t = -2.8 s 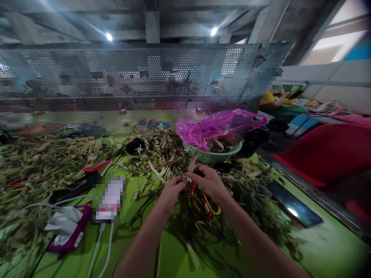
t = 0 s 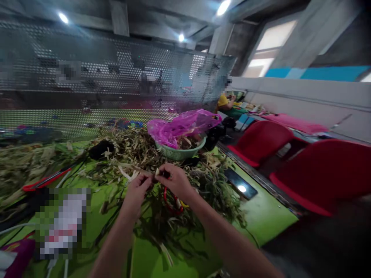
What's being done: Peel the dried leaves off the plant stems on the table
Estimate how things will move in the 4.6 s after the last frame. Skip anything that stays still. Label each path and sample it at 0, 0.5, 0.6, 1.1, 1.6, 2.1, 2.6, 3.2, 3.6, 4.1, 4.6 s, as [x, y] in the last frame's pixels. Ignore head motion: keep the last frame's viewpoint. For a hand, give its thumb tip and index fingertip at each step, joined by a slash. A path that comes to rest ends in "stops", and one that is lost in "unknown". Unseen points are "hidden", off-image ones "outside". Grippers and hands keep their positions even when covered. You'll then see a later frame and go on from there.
pale dried stem with leaf: [152, 175] [144, 171] [144, 168] [146, 173] [142, 171] [144, 171] [153, 168] stops
left hand: [154, 177]/[154, 177] [155, 178]/[155, 174] [156, 179]/[156, 174] [155, 179]/[156, 179] [153, 178]/[153, 180] [153, 181]/[154, 183] [157, 182]/[158, 185] [152, 180]/[154, 182] [151, 182]/[151, 187] [153, 180]/[156, 182] [153, 181]/[152, 182]
right hand: [157, 177]/[158, 176] [156, 179]/[158, 178] [157, 177]/[160, 178] [159, 174]/[159, 174] [156, 178]/[151, 177] [156, 179]/[153, 177] [156, 176]/[158, 177] [157, 177]/[151, 174] [156, 179]/[152, 179] [157, 179]/[153, 181] [157, 177]/[156, 178]

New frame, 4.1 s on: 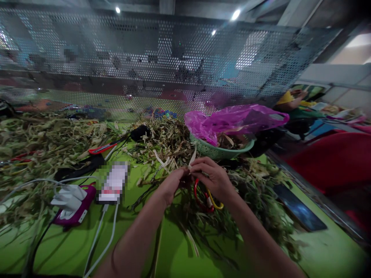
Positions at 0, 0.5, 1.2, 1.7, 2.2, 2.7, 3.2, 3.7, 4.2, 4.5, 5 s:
pale dried stem with leaf: [192, 161] [189, 159] [188, 161] [190, 161] [188, 160] stops
left hand: [190, 172]/[192, 174] [189, 173]/[188, 174] [185, 171]/[186, 174] [188, 176]/[188, 173] [190, 170]/[189, 173] [185, 170]/[183, 173] [188, 170]/[189, 173] [190, 168]/[190, 173] [189, 169]/[188, 174] stops
right hand: [195, 171]/[191, 172] [194, 170]/[194, 171] [195, 169]/[193, 166] [194, 170]/[191, 171] [194, 168]/[194, 169] [193, 170]/[189, 169] [194, 169]/[193, 170] [196, 168]/[194, 166] [194, 170]/[192, 169] [194, 169]/[194, 171] [195, 169]/[191, 167]

